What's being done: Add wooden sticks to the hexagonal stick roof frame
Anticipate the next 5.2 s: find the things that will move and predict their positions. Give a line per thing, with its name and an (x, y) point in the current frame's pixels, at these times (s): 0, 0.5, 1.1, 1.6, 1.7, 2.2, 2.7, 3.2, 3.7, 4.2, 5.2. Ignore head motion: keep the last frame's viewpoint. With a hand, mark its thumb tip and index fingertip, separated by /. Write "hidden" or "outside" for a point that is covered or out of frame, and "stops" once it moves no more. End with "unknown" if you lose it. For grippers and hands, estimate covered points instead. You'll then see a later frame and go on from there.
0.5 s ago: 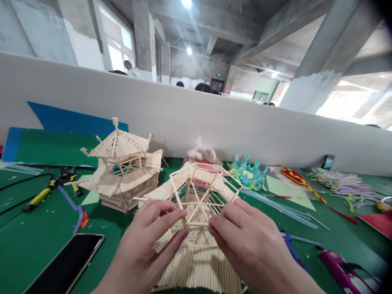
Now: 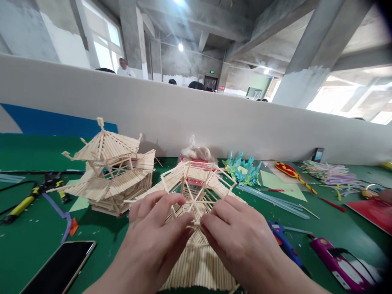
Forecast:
short wooden stick: (197, 226) (211, 220) (210, 220) (209, 218) (209, 218) (206, 219) (210, 221) (202, 223) (198, 222) (201, 219) (209, 217)
left hand: (181, 222)/(195, 219) (183, 220)/(196, 221) (184, 220)/(196, 220) (185, 219)/(197, 221) (184, 218)/(198, 220) (181, 221)/(194, 222) (190, 222)/(197, 230) (189, 225)/(196, 214) (189, 222)/(193, 223) (189, 218)/(198, 223) (187, 217)/(195, 222)
right hand: (205, 220)/(211, 234) (221, 234)/(216, 214) (228, 229)/(223, 213) (226, 221)/(222, 220) (226, 221)/(222, 221) (225, 220)/(221, 219) (223, 230)/(216, 216) (215, 225)/(212, 228) (211, 223)/(209, 229) (212, 225)/(209, 225) (224, 219)/(219, 217)

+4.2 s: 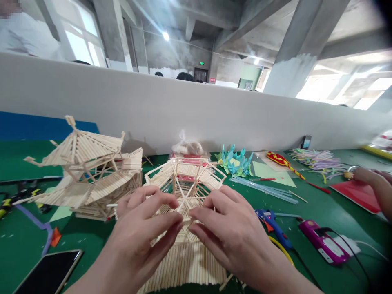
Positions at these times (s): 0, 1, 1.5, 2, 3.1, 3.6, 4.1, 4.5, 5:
short wooden stick: (187, 219) (196, 216) (195, 216) (195, 215) (195, 214) (196, 214) (195, 216) (193, 217) (171, 224)
left hand: (174, 219)/(184, 224) (173, 219)/(181, 222) (172, 219)/(180, 220) (172, 219)/(181, 220) (171, 219)/(179, 220) (175, 220)/(181, 219) (176, 223)/(182, 221) (169, 223)/(176, 221) (149, 234)/(151, 211)
right hand: (197, 225)/(195, 224) (213, 215)/(208, 214) (214, 214)/(208, 212) (213, 213)/(208, 213) (214, 213)/(207, 212) (212, 217)/(206, 207) (211, 218)/(206, 208) (212, 219)/(208, 202) (178, 224)/(175, 222)

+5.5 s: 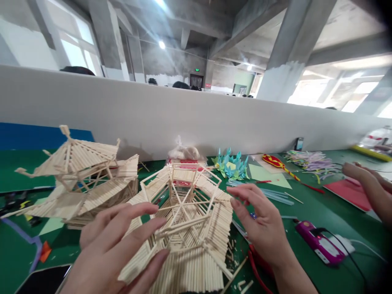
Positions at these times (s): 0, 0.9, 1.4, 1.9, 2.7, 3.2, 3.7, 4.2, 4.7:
short wooden stick: (186, 224) (200, 214) (200, 213) (201, 212) (185, 222) stops
left hand: (156, 242)/(165, 225) (194, 218)/(199, 219) (195, 218)/(199, 221) (196, 216)/(200, 220) (153, 231)/(166, 225) (155, 226)/(163, 234) (157, 226)/(162, 236) (156, 225)/(164, 234) (157, 224)/(165, 232)
right hand: (231, 203)/(224, 195) (210, 217)/(204, 217) (210, 215)/(204, 217) (210, 216)/(204, 219) stops

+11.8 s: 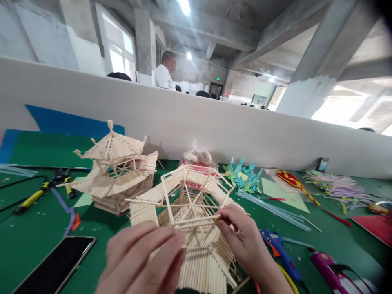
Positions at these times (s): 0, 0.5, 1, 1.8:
short wooden stick: (197, 220) (207, 218) (218, 216) (217, 214)
left hand: (155, 244)/(164, 237) (219, 221)/(222, 209) (214, 221)/(216, 209) (209, 222)/(217, 212)
right hand: (222, 221)/(219, 226) (223, 222)/(215, 220) (223, 220)/(218, 223) (222, 219)/(219, 222)

